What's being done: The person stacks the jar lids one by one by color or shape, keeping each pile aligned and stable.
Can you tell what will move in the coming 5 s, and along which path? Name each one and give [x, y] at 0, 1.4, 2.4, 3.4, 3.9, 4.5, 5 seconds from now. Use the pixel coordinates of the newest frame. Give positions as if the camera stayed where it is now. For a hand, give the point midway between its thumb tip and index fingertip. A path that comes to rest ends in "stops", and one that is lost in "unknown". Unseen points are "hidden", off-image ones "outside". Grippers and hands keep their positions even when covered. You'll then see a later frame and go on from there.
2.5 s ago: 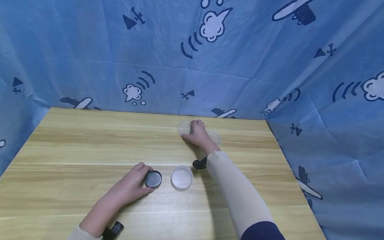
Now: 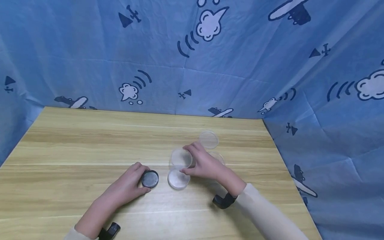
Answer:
translucent white round lid: [182, 159] [179, 175] stops
right hand: [189, 159] [187, 177] [186, 176] [187, 174] [204, 161] [221, 160] [221, 161]

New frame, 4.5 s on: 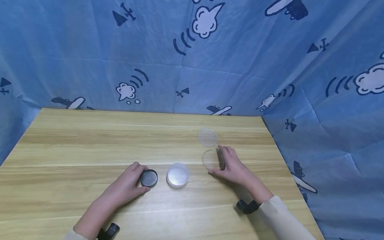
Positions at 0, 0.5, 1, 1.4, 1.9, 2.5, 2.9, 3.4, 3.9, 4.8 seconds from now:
clear round plastic lid: [212, 160] [212, 160] [213, 160] [212, 162] [210, 171] [209, 178] stops
right hand: [220, 158] [220, 159] [220, 160] [219, 163] [216, 171] [216, 178] [216, 177] [215, 177] [220, 163] [218, 139]

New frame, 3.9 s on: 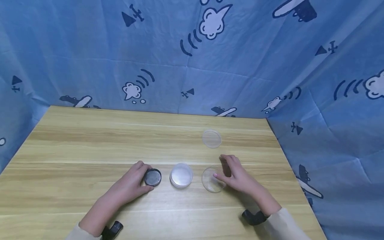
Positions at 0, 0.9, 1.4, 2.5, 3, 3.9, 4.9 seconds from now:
clear round plastic lid: [211, 139] [211, 139] [212, 138] [212, 138] [213, 140] [215, 159] [214, 178]
right hand: [224, 165] [222, 141] [219, 137] [218, 137] [220, 139] [222, 158] [221, 177]

